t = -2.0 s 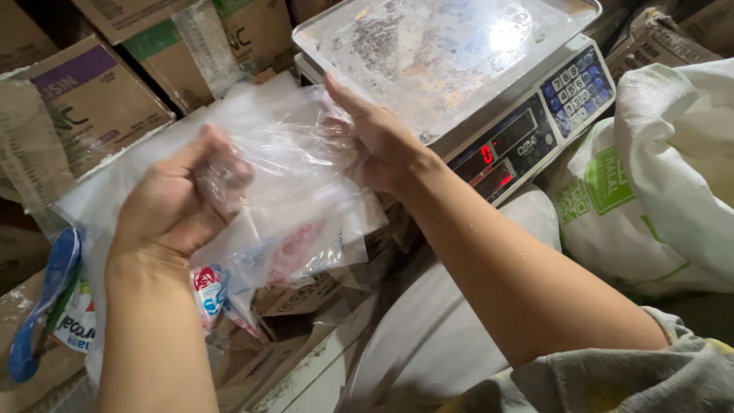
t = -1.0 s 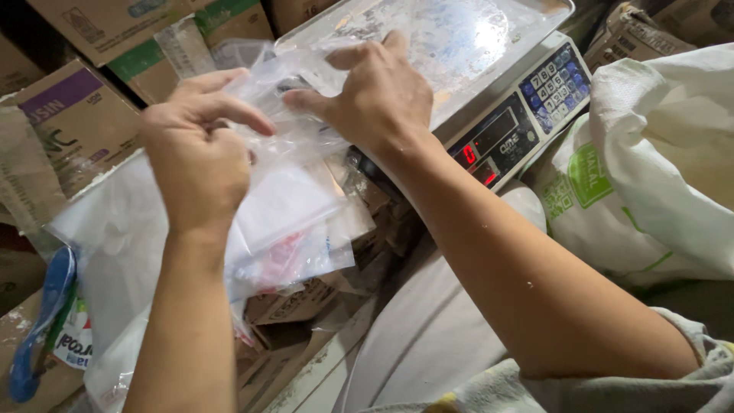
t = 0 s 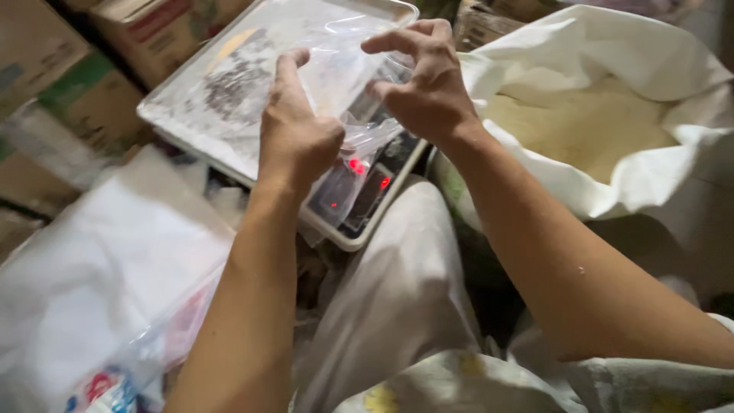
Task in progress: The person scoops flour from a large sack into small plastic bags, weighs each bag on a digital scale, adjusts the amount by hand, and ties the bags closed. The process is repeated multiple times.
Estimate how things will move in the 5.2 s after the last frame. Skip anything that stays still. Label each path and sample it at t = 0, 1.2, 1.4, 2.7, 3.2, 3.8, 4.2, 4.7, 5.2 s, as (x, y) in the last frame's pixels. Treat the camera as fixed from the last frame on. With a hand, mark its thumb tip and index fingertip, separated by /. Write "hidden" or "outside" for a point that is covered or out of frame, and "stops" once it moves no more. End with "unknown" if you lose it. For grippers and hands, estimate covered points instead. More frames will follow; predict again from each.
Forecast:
clear plastic bag: (350, 120) (430, 51) (430, 47) (422, 53) (426, 52) (431, 53) (427, 55) (426, 61) (446, 63)
translucent plastic scoop: hidden hidden hidden (529, 123) (511, 124) (505, 159) (513, 164) (520, 168) (536, 142)
left hand: (317, 123)/(299, 48) (424, 93)/(411, 45) (422, 90)/(410, 40) (417, 93)/(410, 47) (419, 92)/(414, 49) (420, 98)/(417, 50) (414, 103)/(413, 53) (401, 108)/(403, 56) (457, 113)/(411, 23)
right hand: (378, 88)/(373, 48) (518, 134)/(529, 116) (516, 153)/(531, 133) (505, 136)/(572, 90) (514, 146)/(511, 83) (518, 173)/(502, 136) (524, 165)/(516, 142) (544, 159)/(528, 157) (587, 127)/(579, 129)

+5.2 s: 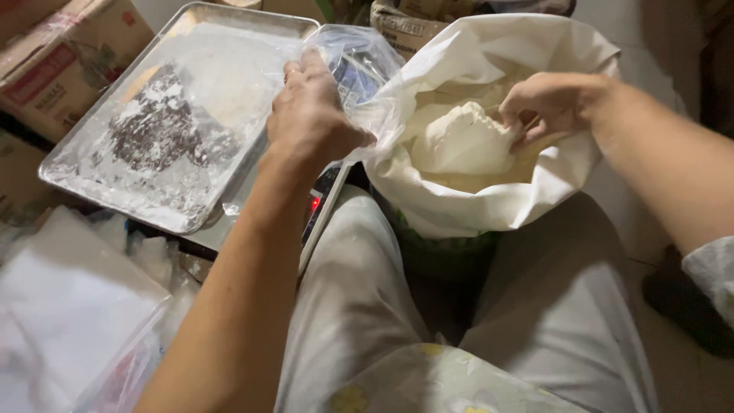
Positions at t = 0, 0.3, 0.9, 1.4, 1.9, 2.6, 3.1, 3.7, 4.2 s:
clear plastic bag: (350, 86) (402, 78) (391, 42) (409, 112) (356, 150) (299, 213) (310, 200) (329, 177) (329, 186)
translucent plastic scoop: (464, 143) (504, 90) (530, 63) (456, 44) (378, 87) (302, 157) (303, 163) (326, 127) (325, 138)
left hand: (371, 135)/(306, 50) (382, 102)/(386, 97) (489, 57)/(491, 62) (427, 57)/(426, 1) (330, 109)/(341, 47) (246, 148)/(262, 129) (246, 160)/(258, 131) (268, 151)/(262, 107) (270, 170)/(269, 117)
right hand: (508, 124)/(503, 126) (561, 71)/(560, 65) (533, 24)/(554, 16) (432, 45)/outside (396, 66)/(381, 1) (329, 78)/(315, 65) (356, 158)/(344, 148) (377, 114)/(386, 87) (315, 74)/(322, 72)

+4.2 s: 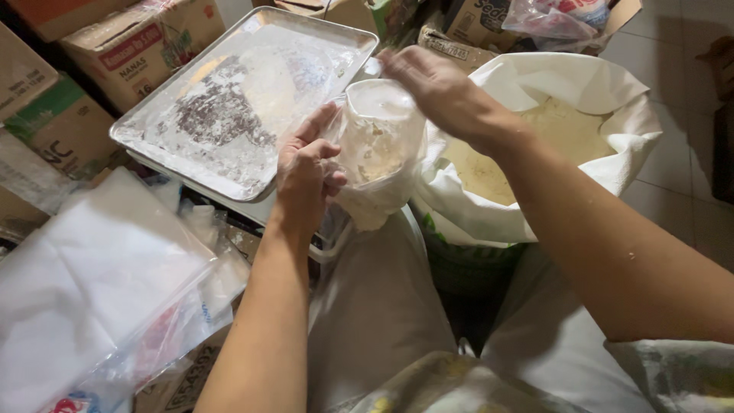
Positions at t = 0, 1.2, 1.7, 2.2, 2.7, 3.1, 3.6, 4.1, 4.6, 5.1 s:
clear plastic bag: (378, 172) (370, 179) (366, 176) (367, 172) (370, 165) stops
translucent plastic scoop: (382, 128) (375, 92) (390, 55) (440, 57) (523, 82) (545, 137) (545, 142) (532, 146) (535, 150) (537, 173)
left hand: (331, 150)/(333, 105) (326, 156)/(331, 102) (316, 159)/(312, 110) (319, 155)/(316, 110) (321, 155)/(319, 108) (323, 157)/(325, 107) (320, 160)/(319, 110) stops
right hand: (390, 66)/(390, 69) (364, 94)/outside (396, 48)/outside (488, 14)/outside (593, 28)/(539, 32) (541, 153)/(525, 99) (551, 161)/(519, 140) (516, 198)/(521, 140) (532, 196)/(521, 140) (520, 188)/(532, 174)

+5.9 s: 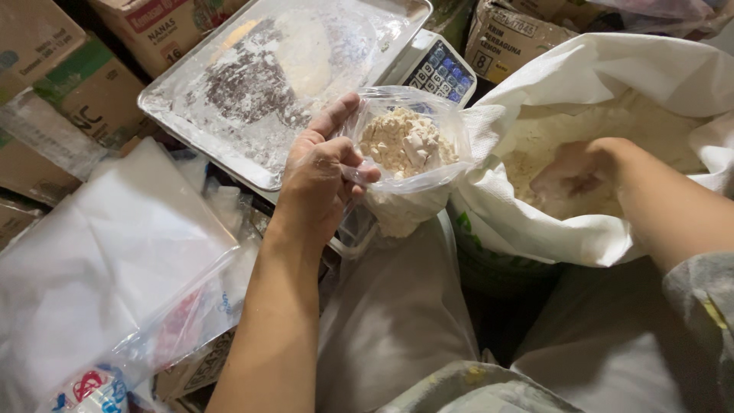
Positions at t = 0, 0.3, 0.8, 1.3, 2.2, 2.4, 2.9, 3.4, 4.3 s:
clear plastic bag: (407, 161) (406, 160) (402, 162) (409, 169) (411, 170) (414, 171) (421, 174) (423, 162) (447, 149)
translucent plastic scoop: (562, 193) (551, 191) (547, 186) (547, 186) (545, 189) (543, 186) (563, 154) (593, 106) (509, 59)
left hand: (352, 158)/(355, 97) (350, 161)/(355, 98) (351, 134)/(354, 57) (369, 111)/(368, 46) (372, 119)/(373, 50) (372, 119)/(373, 51) (412, 95)/(419, 35) (421, 87)/(428, 35) (487, 25)/(487, 25)
right hand: (535, 190)/(550, 192) (520, 191)/(531, 193) (563, 162)/(567, 157) (567, 161)/(563, 143) (543, 191)/(537, 165) (551, 182)/(536, 161) (611, 140)/(595, 142) (661, 83)/(640, 86) (494, 38)/outside

